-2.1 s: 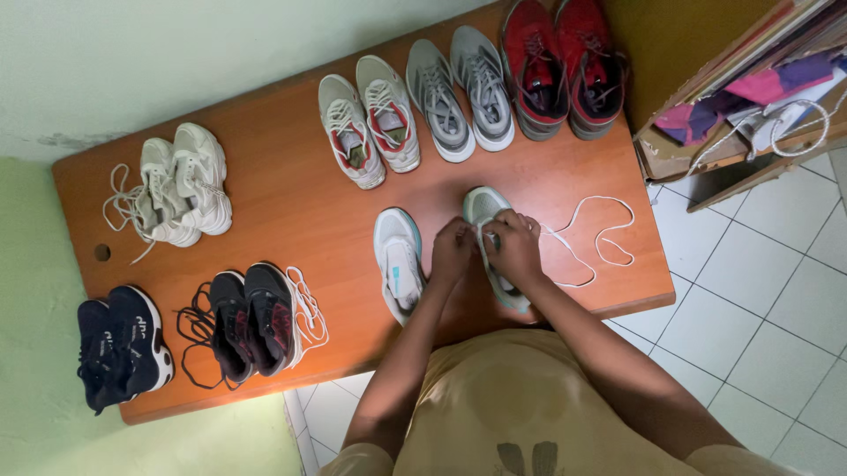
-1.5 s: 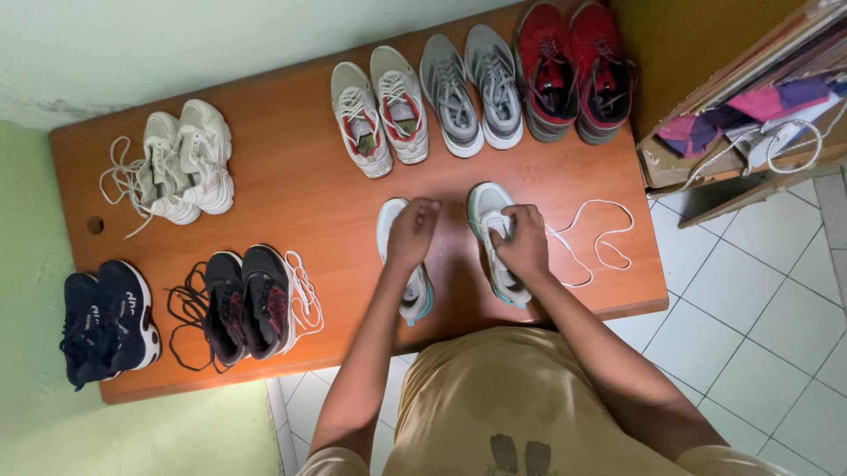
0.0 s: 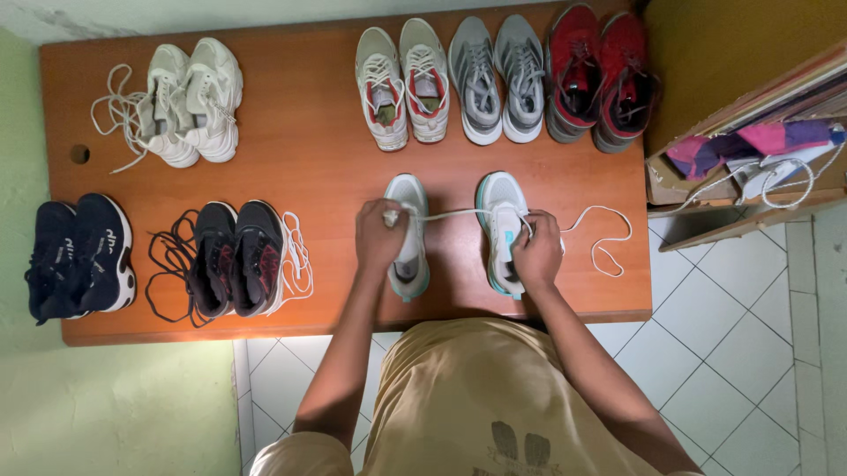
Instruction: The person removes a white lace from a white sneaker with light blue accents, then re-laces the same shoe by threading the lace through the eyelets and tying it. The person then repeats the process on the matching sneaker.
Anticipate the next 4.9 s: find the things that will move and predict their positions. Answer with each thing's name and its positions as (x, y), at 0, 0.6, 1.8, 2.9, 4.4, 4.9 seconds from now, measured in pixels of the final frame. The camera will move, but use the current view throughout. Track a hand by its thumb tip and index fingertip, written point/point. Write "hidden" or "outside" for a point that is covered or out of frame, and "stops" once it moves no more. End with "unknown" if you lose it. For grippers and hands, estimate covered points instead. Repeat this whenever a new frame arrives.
white sneaker with light blue accents: (504, 235) (502, 236) (513, 222) (513, 222) (524, 249) (526, 247)
white shoelace: (532, 222) (563, 236) (541, 234) (575, 300) (503, 226) (507, 233)
left hand: (403, 215)/(396, 212) (496, 207)/(484, 214) (448, 277)/(458, 288) (480, 383)/(490, 380) (486, 227)/(479, 233) (485, 276)/(478, 298)
right hand: (525, 229)/(529, 222) (529, 231)/(531, 220) (551, 254)/(554, 261) (627, 419)/(617, 431) (543, 250)/(535, 217) (556, 238)/(554, 255)

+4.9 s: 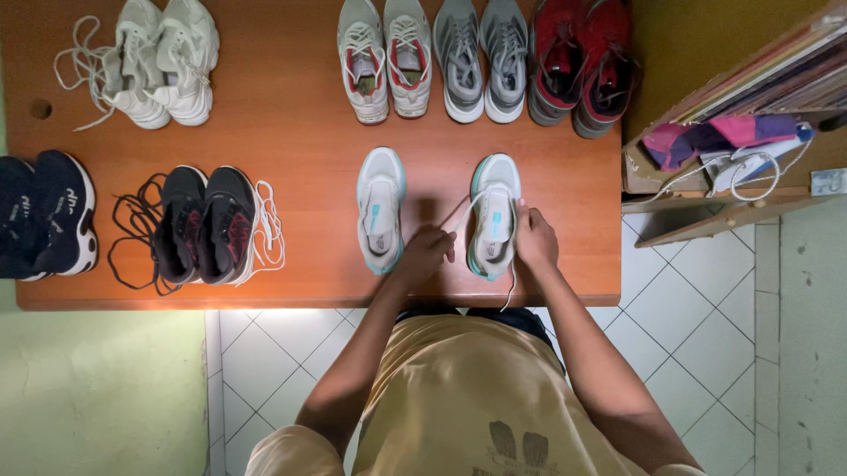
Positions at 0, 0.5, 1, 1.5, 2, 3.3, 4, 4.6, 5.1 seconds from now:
white sneaker with light blue accents: (494, 217) (494, 217) (494, 217) (494, 217) (494, 217) (485, 234) (478, 224) (485, 235) (485, 235)
white shoelace: (476, 198) (469, 237) (492, 276) (479, 324) (469, 274) (475, 213) (459, 205) (460, 224) (466, 274)
left hand: (453, 236)/(446, 259) (450, 319)/(452, 325) (472, 396)/(483, 398) (469, 426)/(479, 422) (423, 384)/(433, 373) (464, 213)/(458, 212) (441, 245)/(440, 252) (440, 298)/(442, 301) (456, 385)/(468, 388)
right hand: (523, 206)/(522, 226) (527, 282)/(522, 285) (574, 377)/(561, 384) (552, 412)/(546, 430) (549, 387)/(574, 369) (498, 260)/(493, 207) (498, 240)/(509, 224) (527, 265)/(523, 274) (541, 360)/(535, 371)

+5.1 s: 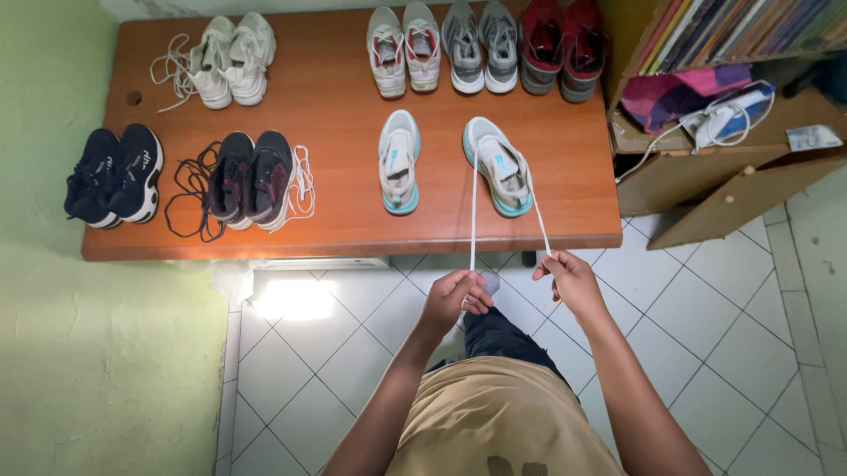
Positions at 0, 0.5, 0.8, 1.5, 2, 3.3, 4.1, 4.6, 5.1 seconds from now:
white shoelace: (476, 175) (480, 217) (488, 235) (493, 248) (476, 232) (485, 149) (480, 156) (485, 152) (482, 184)
left hand: (470, 277)/(481, 286) (494, 322)/(509, 330) (510, 345)/(524, 358) (509, 352)/(522, 370) (489, 329)/(504, 344) (474, 163)/(459, 166) (463, 164)/(451, 173) (459, 217)/(467, 217) (463, 297)/(467, 306)
right hand: (548, 258)/(544, 271) (570, 304)/(541, 323) (572, 327)/(548, 346) (572, 356)/(546, 372) (596, 330)/(573, 340) (501, 176)/(504, 145) (501, 166)/(503, 148) (539, 192)/(542, 203) (560, 272)/(554, 284)

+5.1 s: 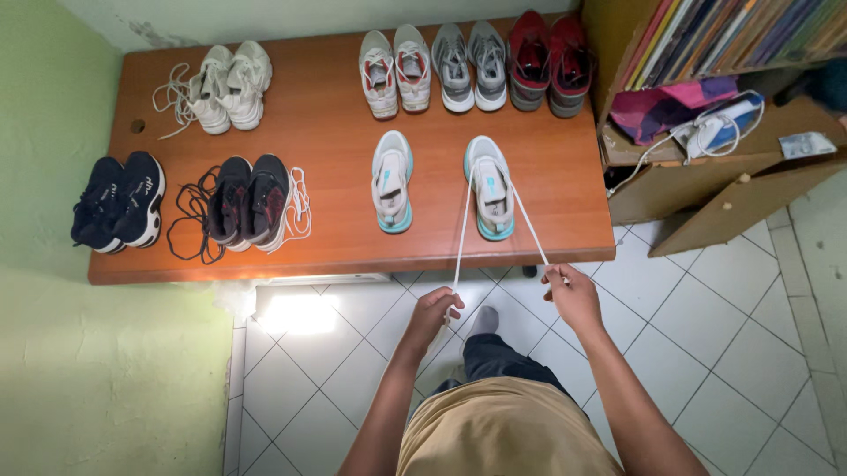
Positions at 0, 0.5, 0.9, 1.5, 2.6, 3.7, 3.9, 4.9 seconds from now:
white shoelace: (471, 185) (474, 214) (500, 257) (506, 275) (449, 183) (498, 174) stops
left hand: (455, 296)/(460, 306) (463, 346)/(474, 362) (512, 384)/(523, 401) (531, 383)/(539, 398) (416, 221)/(411, 242) (491, 187)/(488, 188) (491, 183)/(487, 182) (495, 180)/(494, 180)
right hand: (550, 269)/(545, 281) (563, 336)/(556, 352) (578, 365)/(569, 384) (579, 377)/(569, 392) (572, 212)/(568, 223) (504, 180)/(500, 176) (502, 179)/(499, 176) (501, 174)/(501, 173)

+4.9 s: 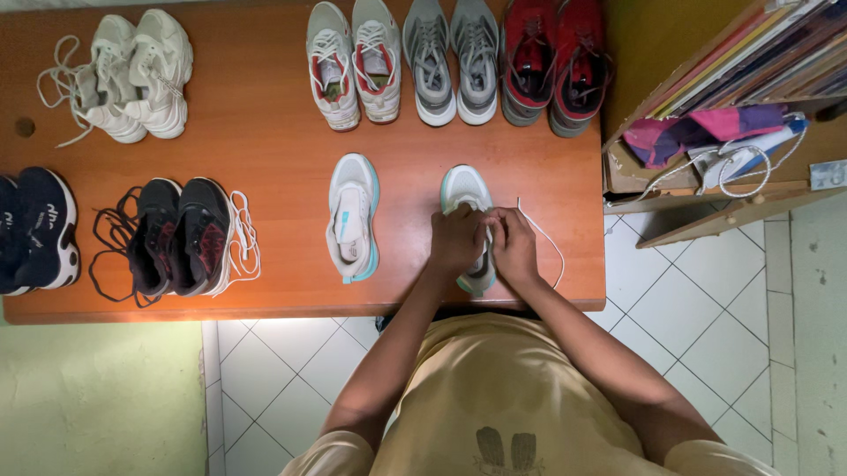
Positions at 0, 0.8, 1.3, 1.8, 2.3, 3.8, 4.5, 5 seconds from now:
white shoelace: (487, 217) (502, 261) (486, 236) (484, 220) (485, 220) (493, 219) (485, 223) (514, 221)
left hand: (485, 222)/(485, 219) (469, 219)/(471, 214) (437, 193)/(439, 174) (476, 219)/(475, 216) (475, 221)/(473, 226) (472, 221)/(464, 215) (466, 219)/(460, 209) (456, 222)/(450, 200)
right hand: (493, 218)/(493, 215) (504, 224)/(504, 216) (489, 220)/(488, 215) (492, 219)/(489, 214) (489, 218)/(488, 219) (516, 203)/(512, 207) (483, 217)/(488, 208) (542, 211)/(539, 221)

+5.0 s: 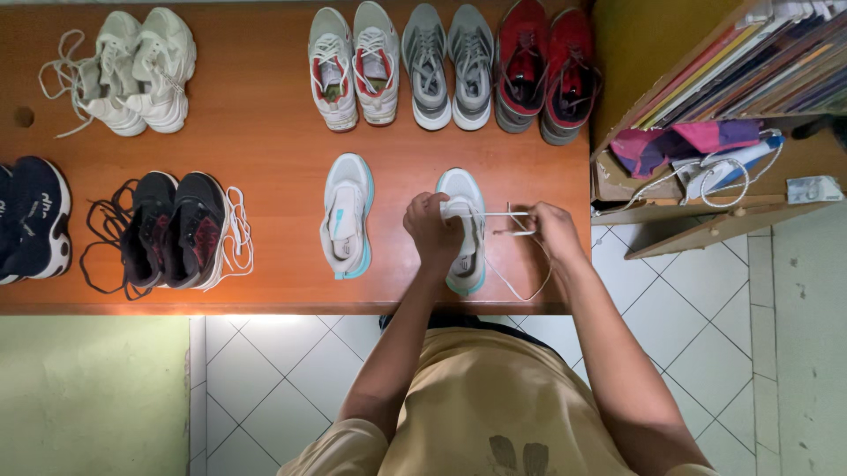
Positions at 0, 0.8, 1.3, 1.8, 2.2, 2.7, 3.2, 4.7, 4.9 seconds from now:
white shoelace: (508, 222) (486, 222) (502, 234) (512, 247) (496, 251) (509, 253) (508, 243) (497, 209) (471, 233)
left hand: (452, 220)/(446, 198) (454, 222)/(442, 216) (442, 225)/(436, 234) (445, 226)/(436, 235) (450, 220)/(443, 208) (446, 218)/(442, 208) (482, 213)/(483, 208) (414, 181)/(444, 181) (399, 169)/(411, 173)
right hand: (535, 212)/(532, 222) (487, 210)/(486, 211) (514, 226)/(511, 239) (540, 259)/(536, 265) (483, 224)/(482, 214) (487, 205)/(487, 218) (523, 241)/(524, 257) (454, 243)/(447, 235) (478, 249)/(472, 245)

